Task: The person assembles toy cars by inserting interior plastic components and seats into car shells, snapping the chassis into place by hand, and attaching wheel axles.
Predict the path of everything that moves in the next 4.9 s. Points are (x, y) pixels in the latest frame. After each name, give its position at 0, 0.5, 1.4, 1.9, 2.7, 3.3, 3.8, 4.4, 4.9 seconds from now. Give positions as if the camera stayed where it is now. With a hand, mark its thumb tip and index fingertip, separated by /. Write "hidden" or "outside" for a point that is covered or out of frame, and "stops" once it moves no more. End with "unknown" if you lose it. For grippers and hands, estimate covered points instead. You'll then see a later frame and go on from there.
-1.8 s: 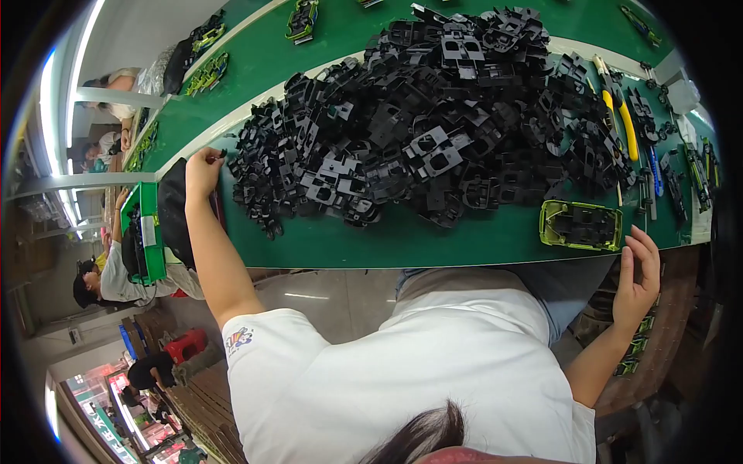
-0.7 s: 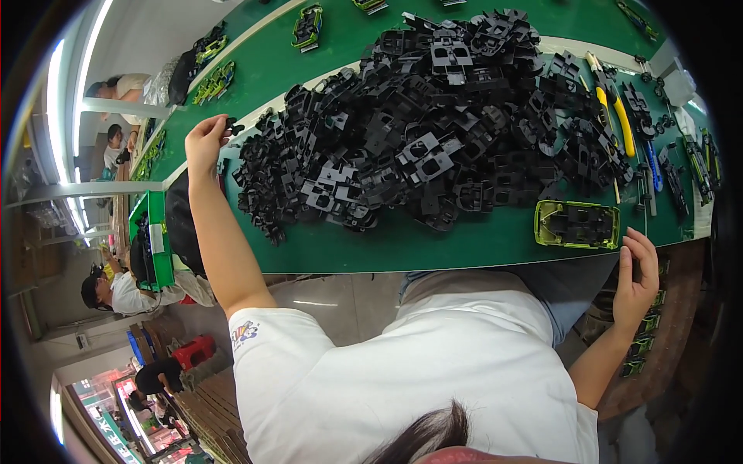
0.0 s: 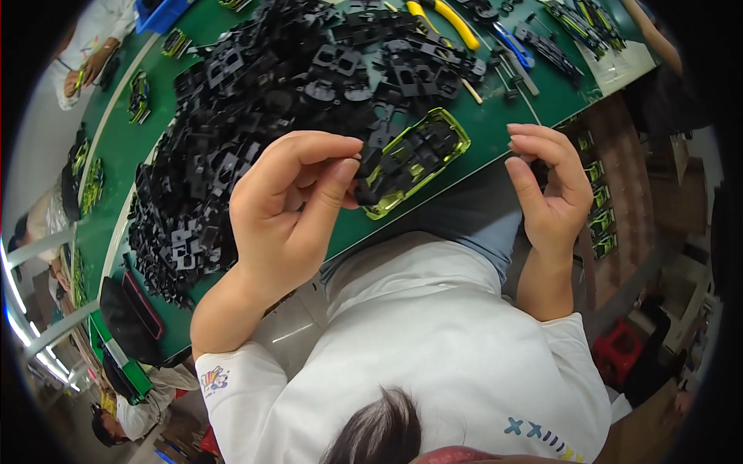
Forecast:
green toy car shell: (414, 164) (414, 164) (417, 167) (427, 171) (421, 169) (420, 170) (421, 170) (428, 168) (430, 167)
black twin-seat piece: (365, 180) (420, 171) (502, 163) (527, 166) hidden hidden hidden (523, 155) (505, 153)
left hand: (343, 168)/(350, 147) (390, 149)/(395, 129) (406, 217)/(380, 151) (403, 201)/(402, 147) (414, 208)/(413, 164) (416, 207)/(415, 163) (416, 206)/(415, 162) (414, 204)/(415, 164) (411, 202)/(410, 163)
right hand: (506, 159)/(515, 141) (427, 197)/(425, 140) (502, 192)/(490, 120) (479, 173)/(480, 145) (448, 172)/(446, 162) (443, 168)/(444, 161) (445, 159)/(444, 154) (481, 158)/(489, 131) (458, 157)/(460, 147)

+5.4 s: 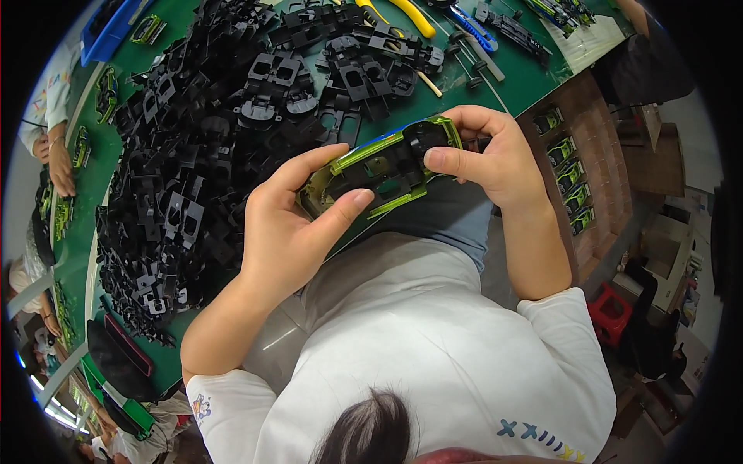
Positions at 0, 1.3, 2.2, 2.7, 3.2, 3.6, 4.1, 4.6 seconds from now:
green toy car shell: (381, 173) (376, 168) (402, 162) (404, 161) (412, 154) stops
tiny black plastic part: hidden hidden (319, 208) (318, 212) (333, 176) (349, 180) (363, 179) (363, 188)
left hand: (366, 198)/(344, 149) (334, 165)/(337, 141) (304, 227)/(304, 209) (307, 218)/(300, 215) (327, 190)/(328, 179) (349, 179)/(346, 178) (376, 237)/(329, 151) (374, 213)/(351, 165)
right hand: (420, 158)/(421, 138) (419, 145)/(420, 136) (441, 140)/(442, 132) (447, 128)/(454, 117) (479, 117)/(487, 106) (367, 202)/(379, 190) (383, 190)/(389, 182) (372, 198)/(384, 199)

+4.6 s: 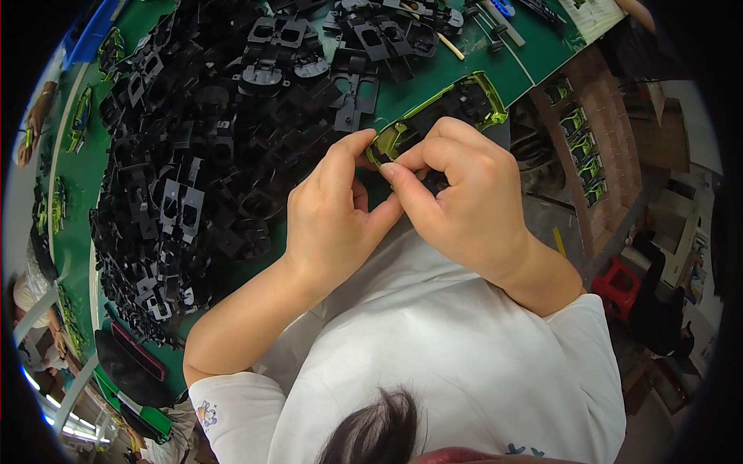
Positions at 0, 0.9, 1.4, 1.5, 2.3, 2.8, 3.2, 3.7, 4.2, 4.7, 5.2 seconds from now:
black twin-seat piece: hidden hidden hidden hidden (521, 129) (553, 94) (512, 163) (436, 263) (444, 255) (428, 248) (451, 119)
left hand: (397, 187)/(370, 135) (387, 190)/(362, 136) (389, 188)/(364, 135) (388, 189)/(364, 136) (398, 192)/(363, 131) (397, 193)/(353, 122) (412, 252)/(380, 183) (412, 271)/(426, 262) (400, 273)/(428, 239) (397, 237)/(422, 207) (406, 203)/(360, 113)
right hand: (397, 170)/(411, 170) (394, 178)/(401, 176) (397, 178)/(407, 179) (397, 176)/(406, 176) (544, 92)/(486, 82) (564, 87)/(530, 57) (494, 188)/(474, 133) (431, 272)/(395, 231) (445, 282)/(437, 222) (438, 253)/(445, 234) (454, 133)/(466, 110)

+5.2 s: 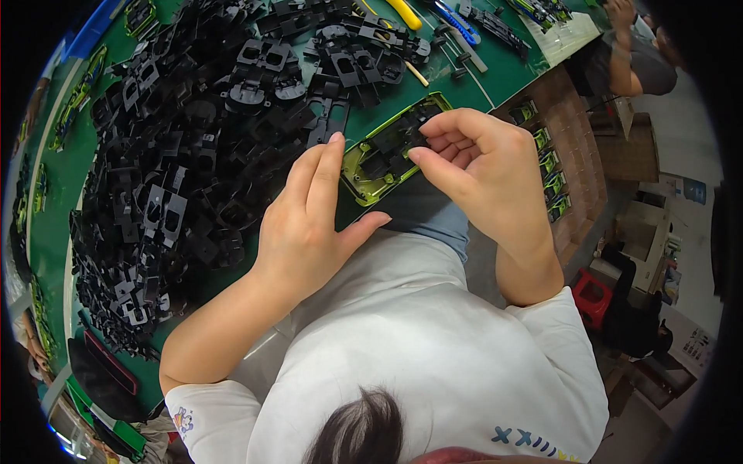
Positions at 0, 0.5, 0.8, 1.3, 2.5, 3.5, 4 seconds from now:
black twin-seat piece: (414, 139) (397, 146) (397, 146) (394, 149) (386, 155) (388, 157) (398, 153)
left hand: (372, 217)/(333, 132) (371, 204)/(348, 136) (368, 201)/(350, 133) (366, 199)/(341, 134) (362, 199)/(344, 137) (360, 202)/(351, 137) (368, 210)/(349, 150)
right hand: (417, 151)/(429, 130) (414, 155)/(422, 135) (443, 161)/(424, 136) (441, 167)/(406, 143) (400, 182)/(398, 136) (411, 166)/(402, 139) (437, 166)/(450, 83)

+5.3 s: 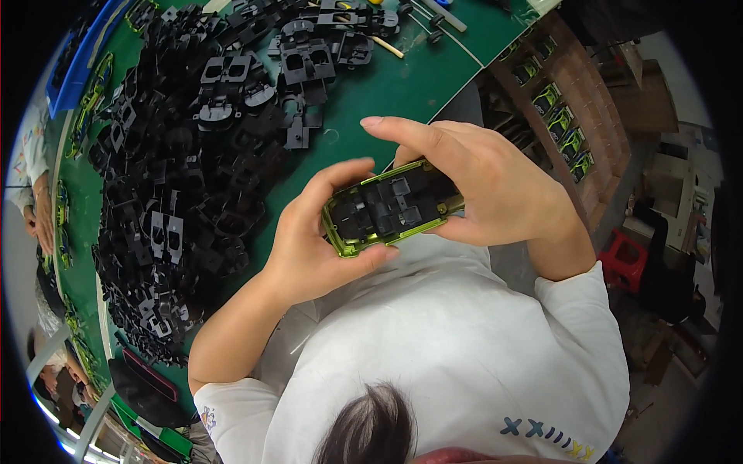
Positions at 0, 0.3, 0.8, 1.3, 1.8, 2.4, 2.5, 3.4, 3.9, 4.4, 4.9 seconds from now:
green toy car shell: (395, 205) (386, 200) (386, 198) (385, 195) (392, 190) (394, 137) (389, 137) (377, 134) (382, 136) stops
black twin-seat piece: (404, 202) (395, 196) (393, 194) (392, 190) (395, 186) (398, 135) (392, 134) (380, 130) (386, 132) (388, 130) hidden
wheel axle with black wheels: (420, 23) (420, 23) (420, 23) (420, 23) (420, 23) (420, 23) (420, 23) (420, 23) (420, 23) (417, 42) (358, 152)
left hand: (388, 254)/(363, 155) (382, 239)/(360, 167) (380, 238)/(356, 167) (380, 237)/(355, 164) (380, 238)/(357, 161) (364, 194)/(329, 131) (361, 191)/(327, 129) (350, 189)/(314, 131) (354, 190)/(321, 132) (359, 190)/(323, 130) (361, 190)/(326, 133)
right hand: (419, 216)/(369, 128) (429, 223)/(402, 182) (422, 223)/(408, 195) (418, 206)/(402, 195) (433, 206)/(407, 125) (436, 142)/(402, 68) (431, 141)/(398, 70) outside (451, 38)/(427, 24) (440, 44)/(431, 31) (384, 186)/(379, 170)

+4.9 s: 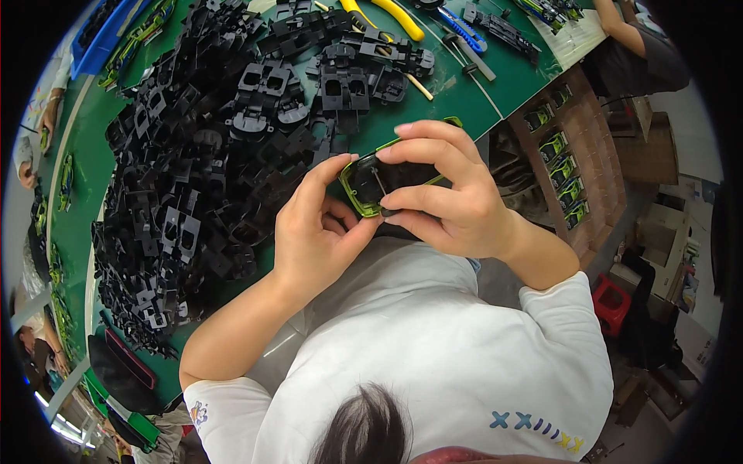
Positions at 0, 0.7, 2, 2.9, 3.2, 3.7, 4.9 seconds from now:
wheel axle with black wheels: (460, 55) (460, 55) (434, 148) (435, 146) (436, 147) (435, 147) hidden
black toy car chassis: (503, 32) (503, 32) (503, 32) (536, 60) (530, 71) (523, 61) (401, 172)
right hand: (396, 218)/(395, 204) (428, 179)/(434, 158) (496, 130)/(507, 106) (525, 73)/(547, 70) (517, 52)/(547, 69) (545, 65)/(521, 43) (444, 182)/(413, 155)

